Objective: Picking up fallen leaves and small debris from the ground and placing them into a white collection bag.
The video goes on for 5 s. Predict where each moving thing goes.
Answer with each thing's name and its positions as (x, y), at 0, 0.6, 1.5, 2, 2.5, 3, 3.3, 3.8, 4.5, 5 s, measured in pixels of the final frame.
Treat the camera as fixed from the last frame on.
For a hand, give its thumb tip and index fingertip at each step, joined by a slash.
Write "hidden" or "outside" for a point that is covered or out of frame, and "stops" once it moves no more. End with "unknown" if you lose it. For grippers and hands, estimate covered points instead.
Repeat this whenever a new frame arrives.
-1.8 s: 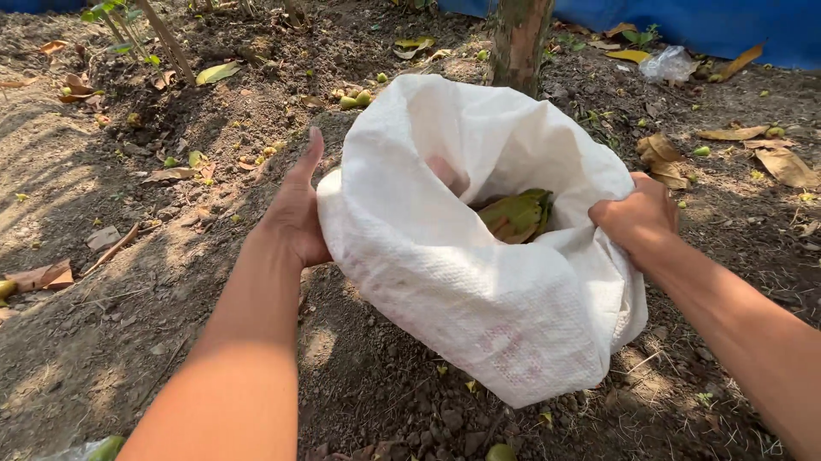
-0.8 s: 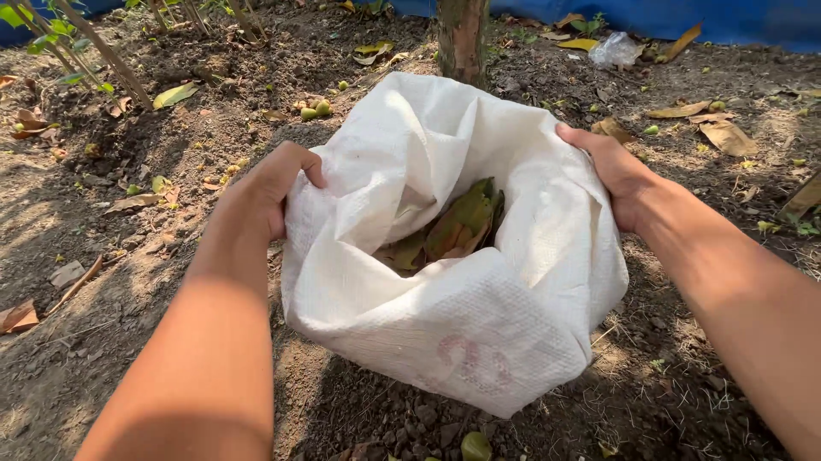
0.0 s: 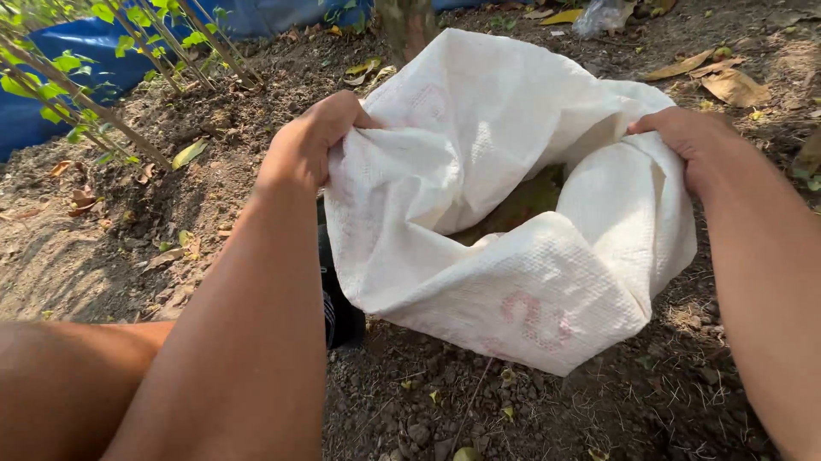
white woven sack: (507, 205) (584, 125) (560, 86) (595, 49) (516, 6) (524, 24) (526, 12) (523, 35) (540, 46) (536, 16)
curled brown leaf: (611, 133) (611, 133) (611, 133) (611, 133) (611, 133) (629, 152) (666, 7) outside (525, 40) (515, 35)
left hand: (363, 132)/(363, 143) outside/(528, 7) (531, 51)/(516, 48) (497, 41)/(483, 41) outside outside outside outside/(443, 5) (514, 1)/outside outside
right hand: (638, 122)/(648, 125) (723, 90)/(726, 87) (644, 38)/(672, 18) (638, 32)/(651, 28) (671, 61)/(672, 60) (643, 145)/(644, 153) outside/(676, 3) outside (531, 34)/(530, 33) (501, 19)/(489, 19)

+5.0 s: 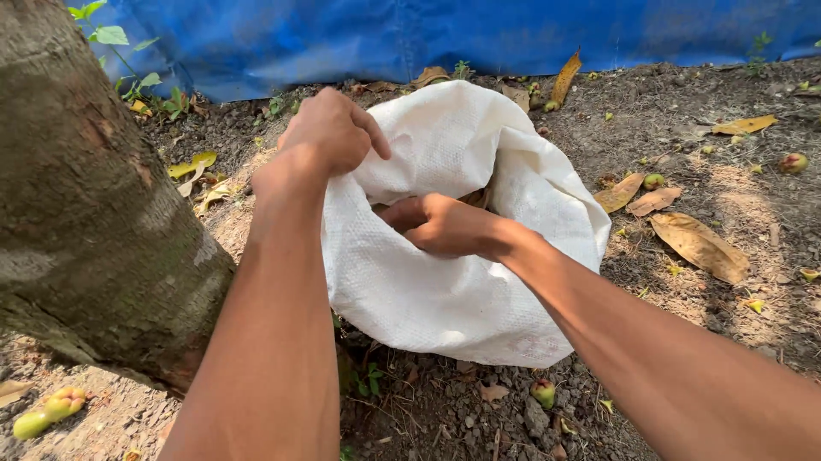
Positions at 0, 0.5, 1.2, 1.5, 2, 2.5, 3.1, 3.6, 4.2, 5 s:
white woven sack: (455, 224) (426, 217) (420, 207) (423, 210) (424, 213) (416, 209) (415, 208) (399, 226) (457, 202) (538, 114)
curled brown leaf: (420, 237) (402, 233) hidden hidden hidden hidden hidden hidden hidden hidden
broad curled tan leaf: hidden hidden hidden (579, 235) (577, 158) (412, 195) (401, 251) (401, 251) hidden hidden
left hand: (346, 156)/(386, 149) (315, 170)/(285, 134) (315, 175)/(281, 85) (323, 178)/(285, 105) (322, 173)/(297, 107) (329, 169)/(298, 105) (325, 163)/(295, 97) (367, 195)/(247, 133) (393, 133)/(311, 94) (464, 44)/outside
right hand: (398, 241)/(374, 226) (497, 210)/(537, 203) (543, 304)/(547, 298) (601, 240)/(597, 227) (605, 157)/(602, 142) (420, 222)/(413, 210) (431, 223)/(439, 167) (497, 238)/(513, 197) (559, 215)/(565, 180) (645, 145)/(656, 121)

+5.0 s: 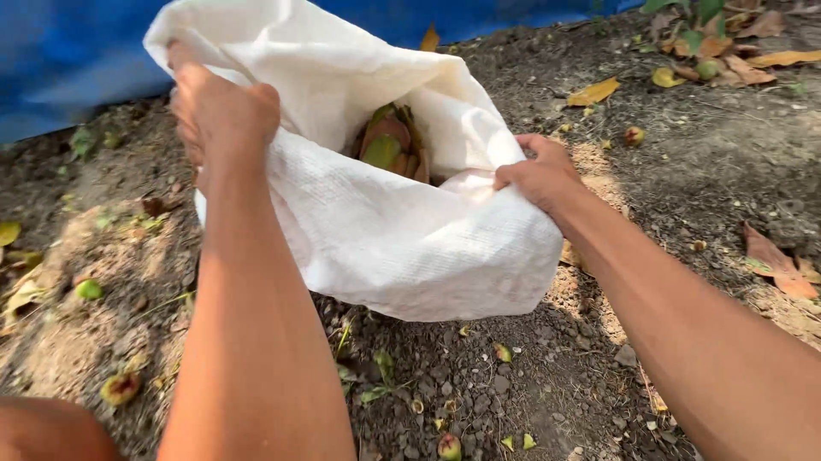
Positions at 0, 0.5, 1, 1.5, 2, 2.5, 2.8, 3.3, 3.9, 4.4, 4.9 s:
white woven sack: (378, 166) (366, 174) (335, 177) (297, 176) (306, 211) (305, 212) (298, 208) (291, 208) (310, 224) (315, 215) (310, 216)
large tan dry leaf: (572, 255) (574, 252) (575, 250) (562, 241) (401, 13) (300, 131) (285, 174) (309, 197) stops
yellow-brown spotted leaf: (488, 195) (488, 195) (488, 195) (488, 195) (488, 195) (488, 195) (488, 195) (488, 195) (488, 195) (488, 195) (506, 179)
left hand: (264, 94)/(166, 39) (251, 118)/(224, 82) (221, 120)/(182, 73) (197, 168)/(156, 117) (191, 173)/(137, 113) (189, 174)/(132, 112) (181, 164)/(125, 102) (173, 155)/(82, 88) (184, 171)/(159, 120) (180, 156)/(152, 106) (173, 164)/(142, 115)
right hand: (497, 183)/(505, 144) (428, 163)/(436, 140) (576, 236)/(584, 229) (552, 221)/(558, 225) (442, 15)/(449, 24) (330, 121)/(334, 131) (305, 190)/(312, 192) (336, 260)/(351, 261) (288, 212)/(291, 206) (469, 222)/(462, 220) (478, 210)/(472, 191)

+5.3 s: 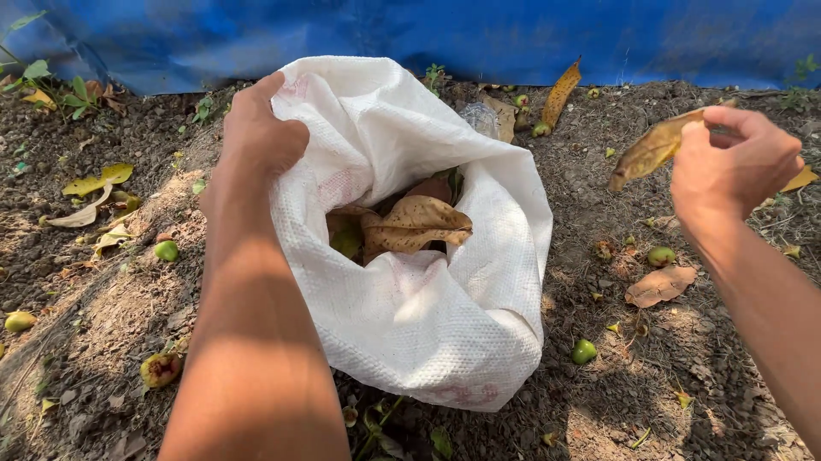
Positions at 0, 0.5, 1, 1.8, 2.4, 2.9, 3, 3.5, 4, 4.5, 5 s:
yellow-brown spotted leaf: (658, 146) (406, 172) (385, 211) (385, 211) (385, 211) (385, 211) (385, 211) (385, 211) (385, 211) hidden hidden
small pinkish-brown leaf: (661, 286) (661, 286) (661, 286) (661, 286) (668, 273) (658, 276) (659, 275) (664, 269) (581, 109) (385, 189) (274, 159)
left hand: (291, 138)/(273, 78) (287, 107)/(269, 38) (283, 117)/(264, 51) (289, 126)/(267, 65) (299, 125)/(281, 64) (306, 125)/(289, 66) (307, 126)/(287, 66) (296, 134)/(282, 72) (300, 124)/(282, 63) (286, 106)/(266, 45) (280, 119)/(256, 68)
right hand: (706, 132)/(709, 113) (461, 127)/(460, 119) (577, 140)/(567, 132) (612, 326)/(627, 320) (631, 302)/(635, 273) (615, 311)/(627, 281) (610, 315)/(619, 281) (628, 299)/(651, 307) (595, 138)/(599, 128) (414, 229)/(401, 205) (505, 190)/(540, 202)

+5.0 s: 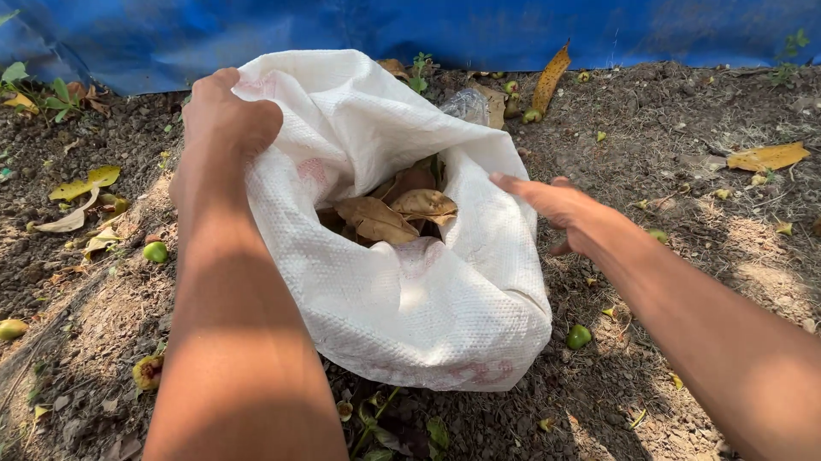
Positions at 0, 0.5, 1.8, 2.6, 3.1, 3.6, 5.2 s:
white woven sack: (395, 228) (357, 218) (499, 104) (256, 132) (288, 156) (302, 124) (321, 116)
crumpled clear plastic: (466, 106) (466, 106) (466, 106) (466, 106) (463, 150) (520, 113) hidden
left hand: (259, 115)/(232, 64) (230, 156)/(203, 135) (313, 6)/outside (127, 120)/(78, 90) (154, 130)/(175, 104) (179, 83)/(195, 47) (206, 65)/(224, 23)
right hand: (493, 181)/(530, 192) (427, 170)/(437, 161) (594, 23)/(583, 34) (319, 31)/(325, 40) (472, 153)/(497, 129) (497, 69)/(506, 41) unknown

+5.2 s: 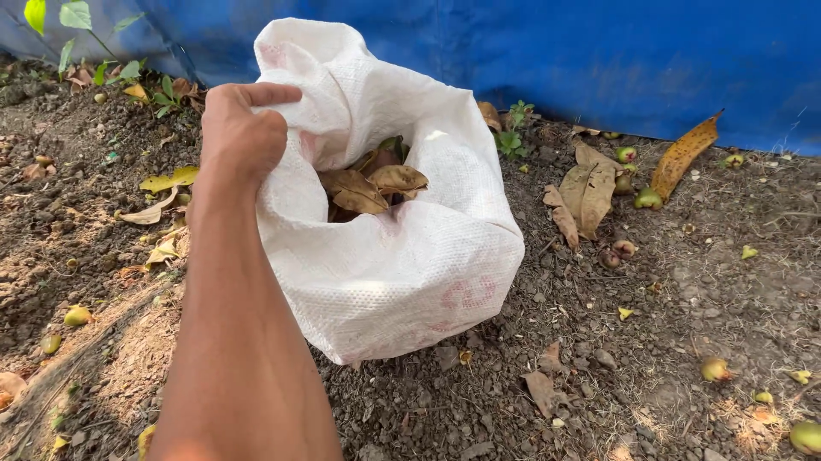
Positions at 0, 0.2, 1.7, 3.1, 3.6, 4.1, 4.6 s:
white woven sack: (385, 205) (391, 200) (399, 208) (321, 205) (343, 230) (350, 230) (352, 227)
bright yellow-green leaf: hidden hidden (408, 214) (332, 211) stops
narrow pale brown leaf: (561, 215) (561, 215) (561, 215) (561, 215) (561, 215) (555, 209) (555, 167)
left hand: (266, 144)/(296, 93) (273, 140)/(304, 88) (281, 141)/(301, 82) (154, 121)/(111, 64) (187, 173)/(161, 130) (188, 178)/(168, 137) (192, 175)/(173, 130)

